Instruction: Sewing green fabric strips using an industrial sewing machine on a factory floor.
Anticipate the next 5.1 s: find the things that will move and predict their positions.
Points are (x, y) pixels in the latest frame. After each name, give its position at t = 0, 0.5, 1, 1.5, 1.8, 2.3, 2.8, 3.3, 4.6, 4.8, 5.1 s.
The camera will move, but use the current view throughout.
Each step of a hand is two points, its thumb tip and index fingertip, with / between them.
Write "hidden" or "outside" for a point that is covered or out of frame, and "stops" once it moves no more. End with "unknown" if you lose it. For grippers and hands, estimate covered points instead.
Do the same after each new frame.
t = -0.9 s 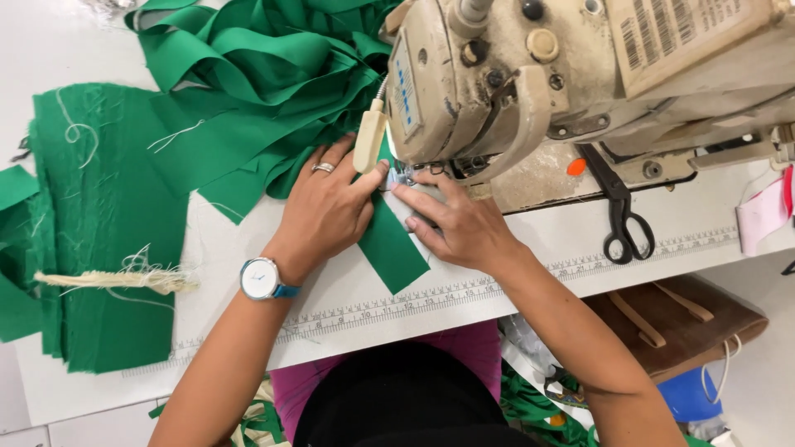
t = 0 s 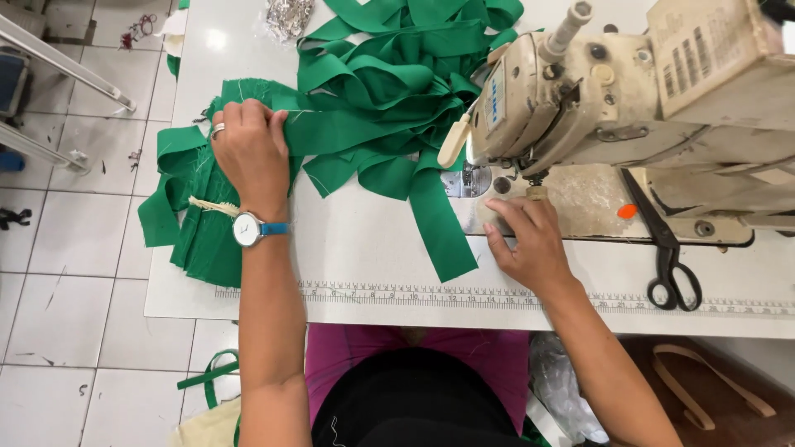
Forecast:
pile of green fabric strips: (391, 87) (391, 87) (425, 29) (416, 71) stops
green fabric strip: (255, 155) (252, 142) (231, 109) (392, 239) (421, 260) (425, 269) (427, 269) (438, 266) (441, 274) (437, 272) (428, 277)
left hand: (283, 112)/(265, 121) (227, 96)/(194, 88) (216, 105)/(177, 60) (400, 231)/(388, 188) (434, 260)/(435, 222) (437, 262)/(449, 259) (451, 259)/(457, 247) (464, 267)/(473, 257) (463, 279)/(469, 275) (460, 262)/(462, 257) (449, 229)/(452, 205)
right hand: (486, 224)/(485, 202) (470, 240)/(467, 221) (364, 97)/(380, 65) (430, 240)/(427, 197) (460, 257)/(459, 234) (471, 261)/(462, 247) (473, 260)/(468, 246) (492, 266)/(486, 261) (492, 278)/(488, 276) (487, 273)/(481, 266) (471, 247)/(464, 239)

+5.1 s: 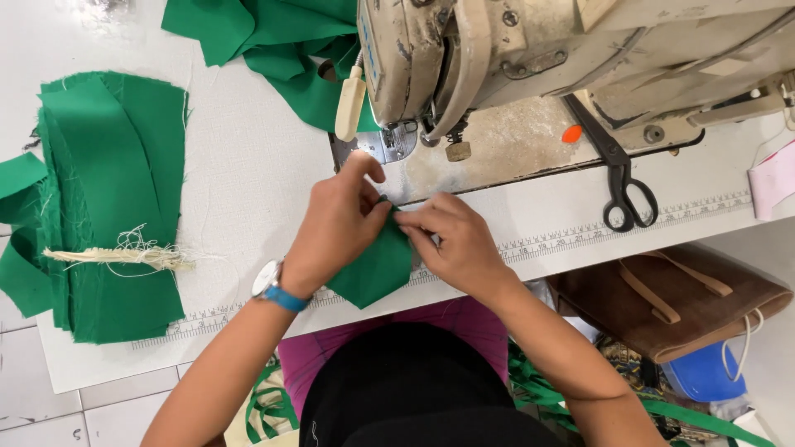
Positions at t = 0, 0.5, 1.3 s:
green fabric strip: (369, 271) (326, 261) (295, 167)
left hand: (381, 208)/(376, 181) (395, 227)/(394, 206) (382, 186)/(391, 147)
right hand: (409, 225)/(398, 219) (412, 245)/(412, 234) (408, 210)/(405, 197)

